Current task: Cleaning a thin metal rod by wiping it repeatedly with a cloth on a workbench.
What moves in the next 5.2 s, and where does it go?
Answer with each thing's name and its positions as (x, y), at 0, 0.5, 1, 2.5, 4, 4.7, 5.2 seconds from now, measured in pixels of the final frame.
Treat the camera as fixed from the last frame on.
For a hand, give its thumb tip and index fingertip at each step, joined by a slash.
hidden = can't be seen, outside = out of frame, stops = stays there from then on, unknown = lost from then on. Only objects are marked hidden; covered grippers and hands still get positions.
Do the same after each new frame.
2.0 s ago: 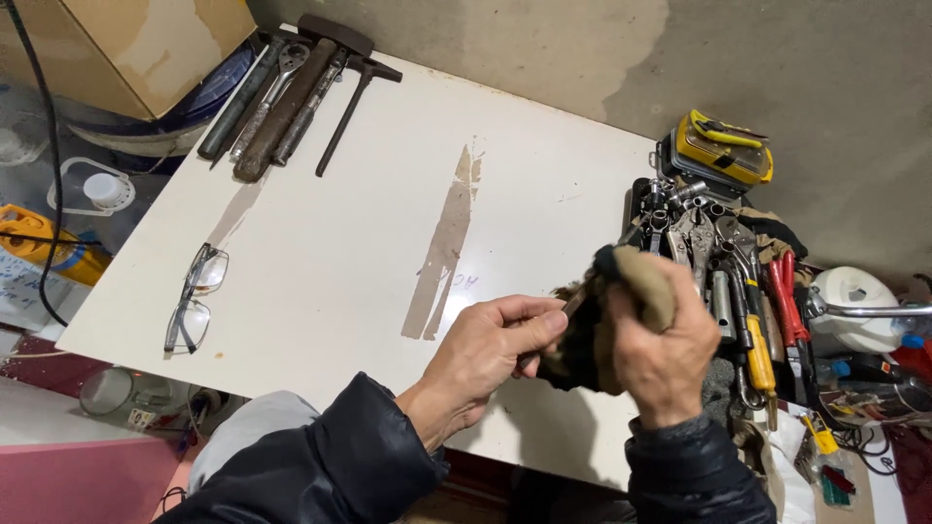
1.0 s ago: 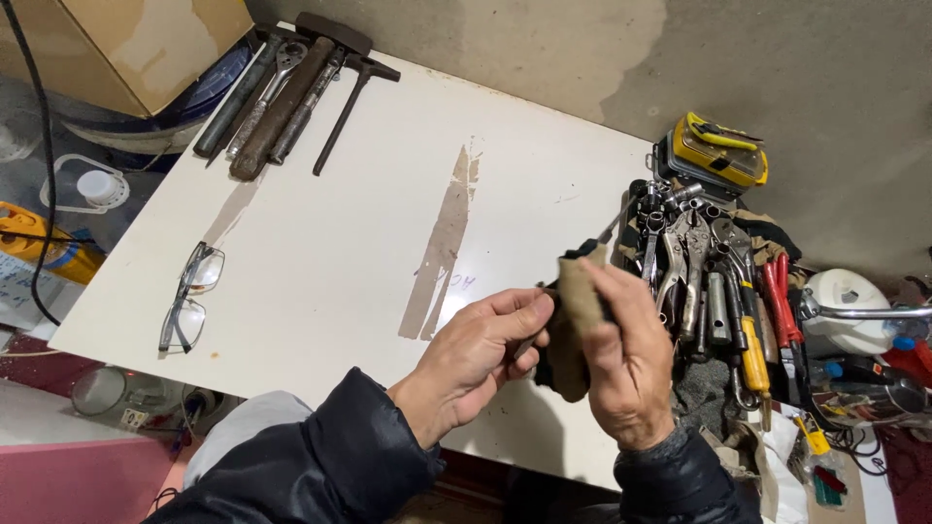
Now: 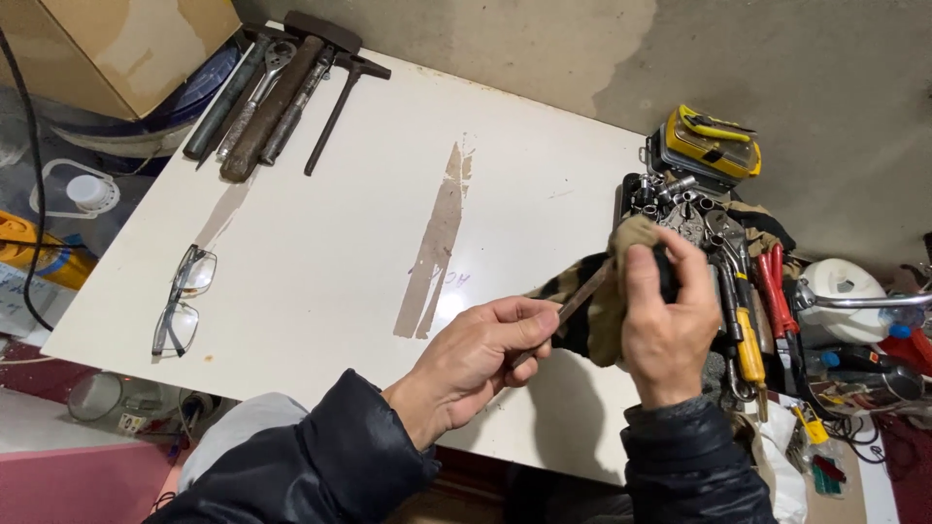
thin metal file: (578, 298) (557, 302) (572, 304) (574, 313) stops
tan and black striped cloth: (607, 294) (567, 322) (590, 316) (585, 325) (607, 314) (596, 325) (593, 306)
left hand: (556, 319)/(559, 315) (559, 328)/(547, 302) (555, 322)/(559, 320) (554, 339)/(552, 322) (556, 343)/(574, 370) (558, 352)/(551, 346) (547, 343)/(559, 371)
right hand: (638, 251)/(652, 229) (576, 281)/(572, 277) (629, 258)/(617, 256) (620, 267)/(609, 265) (667, 256)/(624, 247) (635, 265)/(626, 263) (652, 260)/(594, 255)

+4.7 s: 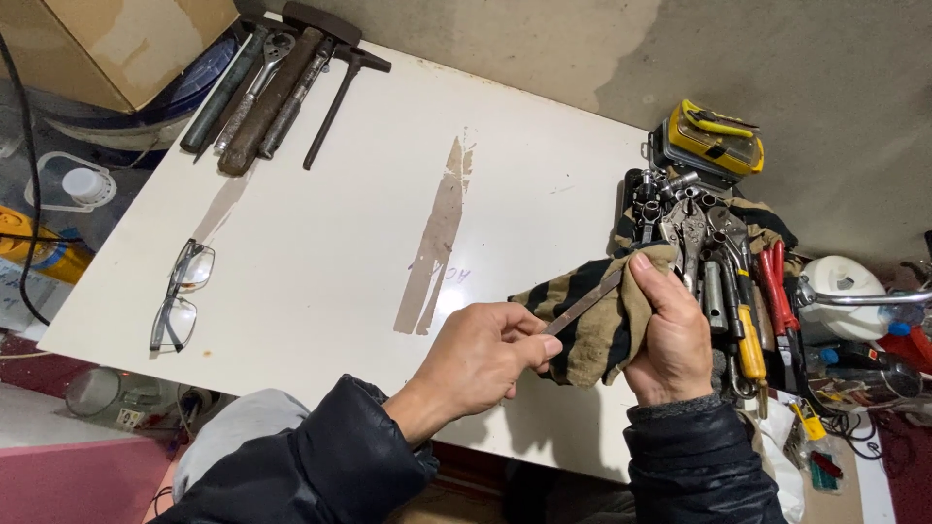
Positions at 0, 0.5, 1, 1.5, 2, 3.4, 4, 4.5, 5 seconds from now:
thin metal file: (575, 310) (576, 314) (571, 315) (560, 326) (556, 318) (564, 298) (569, 304) (550, 304) (551, 305)
tan and black striped cloth: (597, 320) (594, 301) (581, 304) (581, 308) (566, 315) (585, 299) (589, 301) (576, 320) (574, 321)
left hand: (558, 346)/(551, 341) (548, 338)/(560, 366) (556, 332)/(565, 357) (550, 341)/(555, 353) (550, 338)/(546, 365) (547, 319)/(561, 294) (551, 331)/(564, 307) (553, 322)/(548, 298) (556, 324)/(547, 298)
right hand: (636, 259)/(628, 257) (654, 255)/(595, 250) (622, 264)/(599, 260) (616, 262)/(601, 265) (585, 274)/(563, 278) (612, 259)/(622, 238) (619, 264)/(620, 245) (580, 291)/(571, 271) (562, 288)/(562, 270)

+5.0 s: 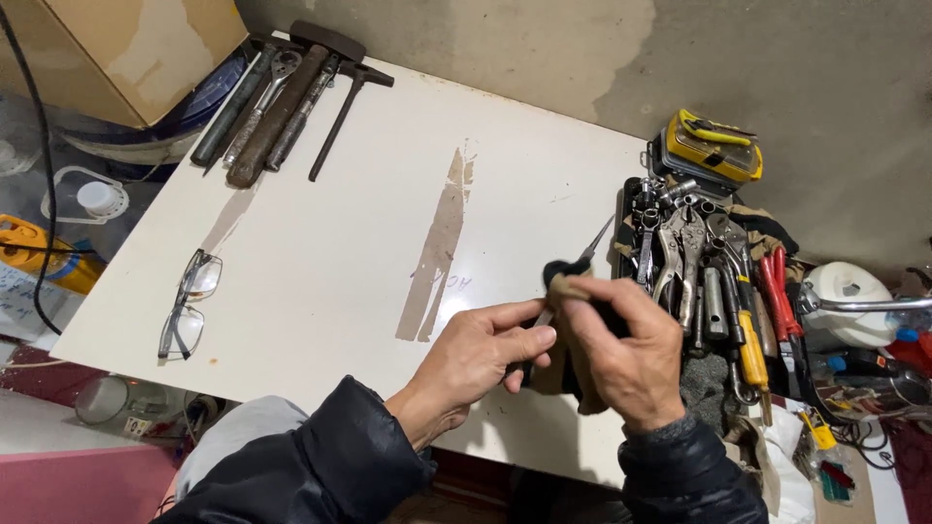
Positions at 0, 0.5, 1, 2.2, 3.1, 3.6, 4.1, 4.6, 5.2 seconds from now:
thin metal file: (549, 311) (549, 319) (562, 328) (555, 329) (576, 310) (584, 335) (567, 320) stops
tan and black striped cloth: (571, 327) (566, 324) (591, 314) (575, 328) (606, 311) (610, 311) (583, 326) (591, 327) (583, 324)
left hand: (553, 330)/(545, 306) (554, 343)/(550, 309) (563, 356)/(558, 319) (558, 346)/(555, 323) (551, 344)/(574, 353) (562, 359)/(579, 375) (552, 339)/(572, 357) (563, 344)/(563, 346) (550, 328)/(564, 361)
right hand: (559, 295)/(559, 277) (550, 309)/(550, 292) (584, 281)/(604, 268) (581, 287)/(583, 265) (651, 261)/(607, 249) (641, 267)/(654, 255) (601, 287)/(580, 271) (609, 282)/(609, 272) (603, 280)/(595, 272)

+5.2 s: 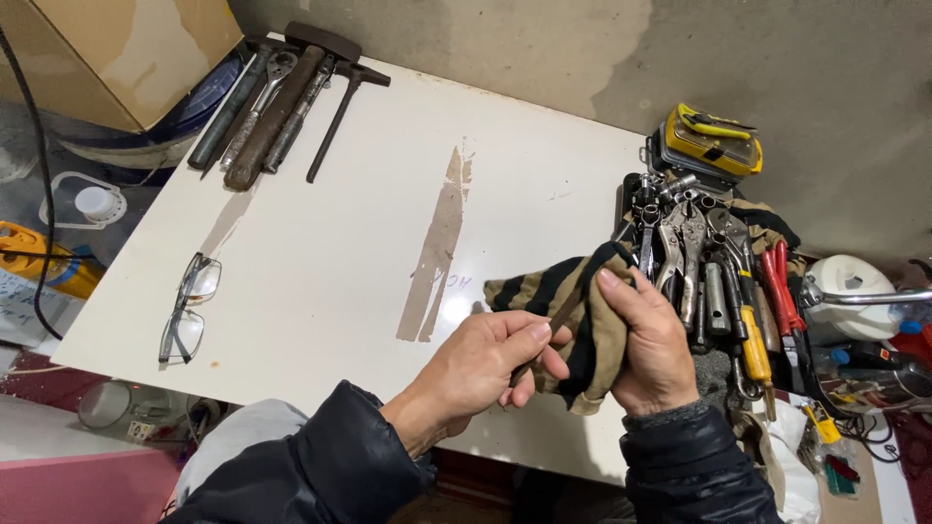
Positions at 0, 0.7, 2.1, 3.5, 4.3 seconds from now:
thin metal file: (564, 311) (576, 310) (570, 313) (532, 317) (463, 294)
tan and black striped cloth: (582, 320) (597, 317) (593, 307) (557, 326) (585, 292)
left hand: (549, 325)/(564, 358) (547, 334)/(565, 323) (549, 327)/(575, 342) (512, 318)/(521, 297) (429, 318)/(440, 327)
right hand: (602, 276)/(593, 268) (632, 266)/(617, 265) (627, 273)/(607, 252) (545, 338)/(539, 307) (622, 271)/(620, 259)

